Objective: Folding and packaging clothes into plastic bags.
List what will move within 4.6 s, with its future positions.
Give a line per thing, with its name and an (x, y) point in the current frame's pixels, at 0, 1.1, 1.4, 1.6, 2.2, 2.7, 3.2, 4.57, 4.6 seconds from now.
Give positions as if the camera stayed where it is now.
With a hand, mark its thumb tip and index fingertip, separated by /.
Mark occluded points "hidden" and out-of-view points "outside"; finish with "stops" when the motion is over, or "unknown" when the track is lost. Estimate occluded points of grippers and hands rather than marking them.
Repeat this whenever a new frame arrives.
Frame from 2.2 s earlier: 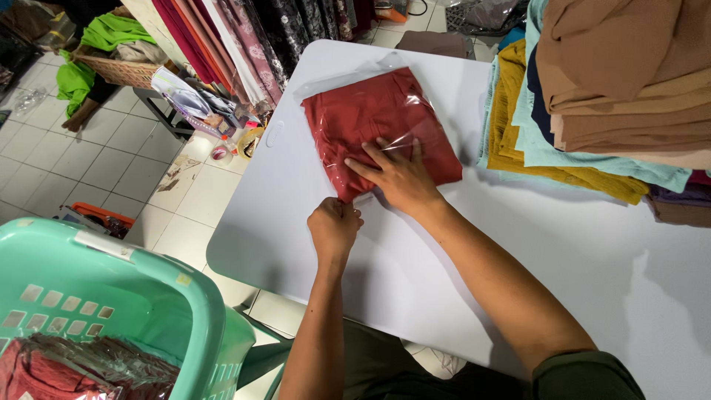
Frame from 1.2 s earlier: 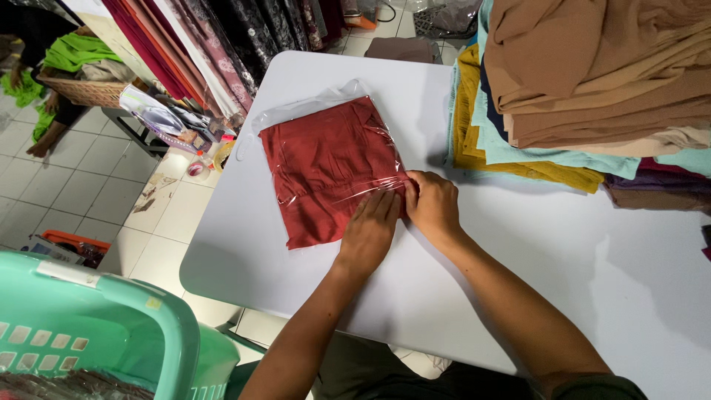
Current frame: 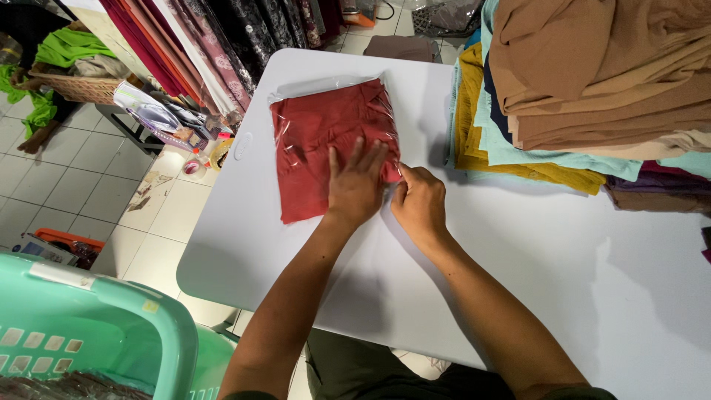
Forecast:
red garment in clear plastic bag: (336, 148) (351, 144) (353, 157) (357, 159) (355, 147) (353, 144) (353, 149) stops
left hand: (383, 183)/(387, 146) (315, 200)/(316, 200) (314, 204)/(313, 202) (315, 202)/(315, 200) (314, 209)/(312, 204) (313, 207)/(313, 192) (328, 207)/(325, 194) (301, 192)/(304, 194) (302, 193)/(305, 194)
right hand: (406, 183)/(398, 166) (430, 169)/(424, 161) (397, 194)/(395, 201) (358, 239)/(355, 236) (313, 182)/(305, 151) (308, 173)/(301, 143) (346, 185)/(381, 136) (312, 145)/(304, 119) (306, 152)/(294, 126)

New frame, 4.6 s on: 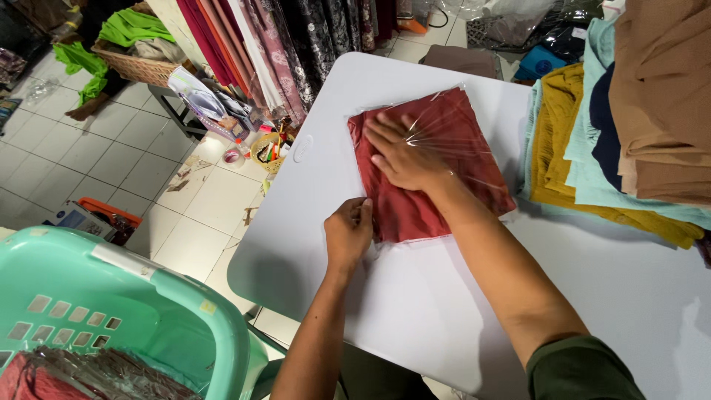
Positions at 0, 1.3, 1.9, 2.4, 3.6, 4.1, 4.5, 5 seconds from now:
red garment in clear plastic bag: (429, 167) (429, 166) (418, 153) (422, 154) (436, 153) (429, 155) (429, 161) (423, 167)
left hand: (367, 202)/(367, 203) (376, 208)/(373, 218) (387, 203)/(372, 214) (409, 229)/(359, 191) (403, 224)/(404, 180) (389, 221)/(414, 205) (418, 235)/(429, 224) (362, 246)/(359, 255)
right hand: (373, 159)/(363, 132) (383, 186)/(386, 153) (398, 204)/(395, 165) (455, 221)/(446, 219) (439, 245)/(442, 236) (456, 246)/(452, 244) (521, 236)/(504, 235) (485, 227)/(473, 220)

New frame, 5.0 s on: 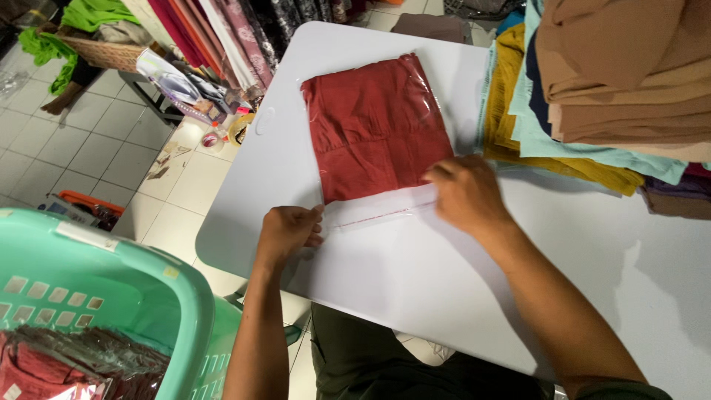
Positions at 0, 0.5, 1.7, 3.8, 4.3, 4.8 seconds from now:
thin adhesive backing strip: (383, 216) (409, 209) (457, 199) hidden hidden hidden
right hand: (439, 187)/(427, 180) (333, 226)/(331, 226) (480, 201)/(487, 207) (696, 318)/(696, 329) (475, 182)/(471, 181) (463, 190)/(466, 194)

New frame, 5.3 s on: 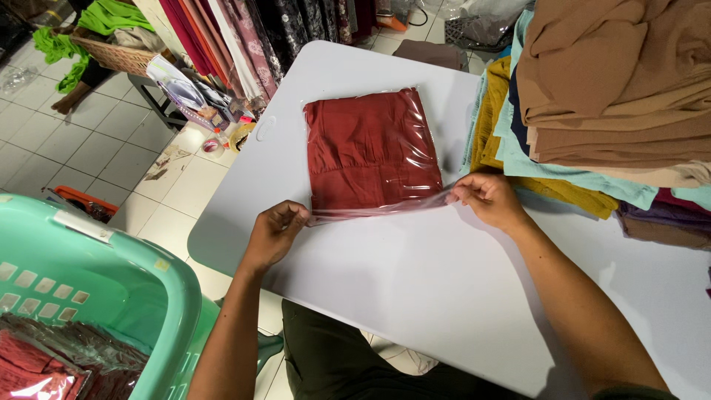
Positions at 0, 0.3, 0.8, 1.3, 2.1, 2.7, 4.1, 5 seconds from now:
red garment in clear plastic bag: (372, 153) (372, 153) (378, 153) (376, 160) (369, 179) (360, 167) (328, 206) (349, 237)
left hand: (306, 214)/(310, 216) (303, 198)/(307, 206) (311, 201)/(309, 208) (310, 207)/(308, 214) (359, 158)/(350, 135) (358, 153)/(348, 135) (285, 216)/(267, 212) (297, 252)/(285, 254)
right hand: (455, 190)/(453, 193) (453, 180)/(453, 184) (443, 189)/(456, 184) (451, 196)/(470, 193) (382, 159)/(387, 124) (368, 156)/(375, 126) (371, 135)/(374, 121) (394, 172)/(411, 167)

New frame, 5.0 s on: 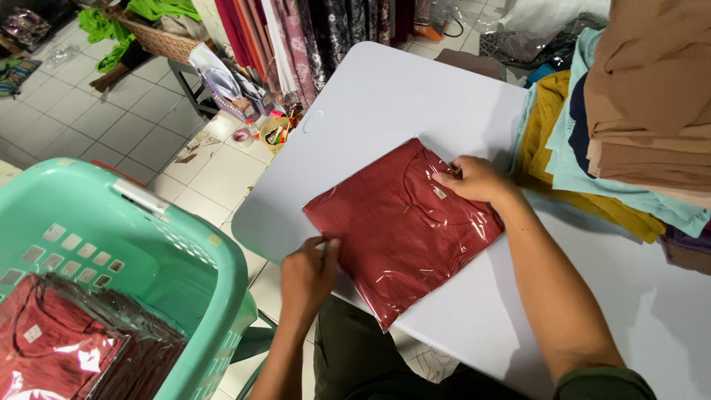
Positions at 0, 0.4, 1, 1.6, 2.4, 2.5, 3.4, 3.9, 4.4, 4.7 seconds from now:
red garment in clear plastic bag: (404, 230) (348, 235) outside outside outside outside hidden hidden hidden hidden
left hand: (339, 243)/(324, 244) (301, 220)/(285, 213) outside outside (62, 260)/(43, 272) (163, 196)/(139, 187) (528, 251)/(525, 245) (535, 247)/(524, 239) (535, 230)/(527, 223) (533, 229)/(530, 218)
right hand: (436, 175)/(450, 172) (411, 173)/(415, 172) (69, 307)/(73, 271) outside (163, 189)/(160, 164) (271, 161)/(272, 139) (562, 265)/(571, 254) (556, 262)/(569, 249) (651, 234)/(659, 228) (695, 221)/outside

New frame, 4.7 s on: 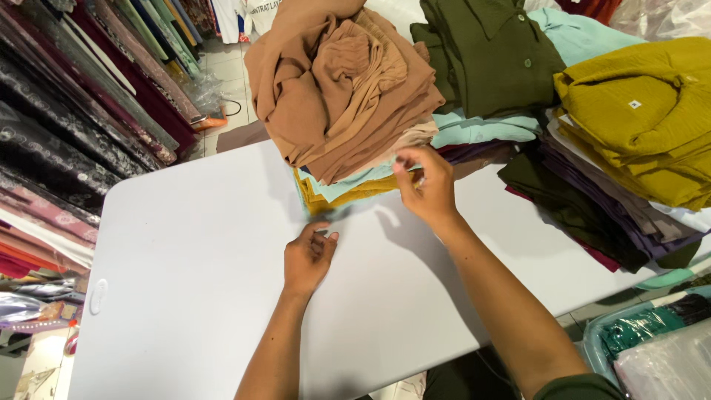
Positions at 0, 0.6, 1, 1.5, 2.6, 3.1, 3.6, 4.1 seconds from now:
bunch of brown garments: (331, 73) (331, 73) (331, 73) (330, 94) (340, 109) (346, 68) (349, 78) (366, 81)
left hand: (334, 236)/(328, 229) (349, 248)/(347, 241) (267, 180)/(286, 179) (260, 31)/(259, 79) (385, 63)/(369, 36) (371, 29)/(305, 3) (327, 13)/(295, 70) (348, 11)/(315, 53)
right hand: (393, 166)/(397, 157) (376, 230)/(373, 225) (430, 127)/(426, 141) (400, 43)/(400, 59) (363, 45)/(388, 55) outside/(392, 19) (347, 10)/(397, 57) (379, 30)/(407, 80)

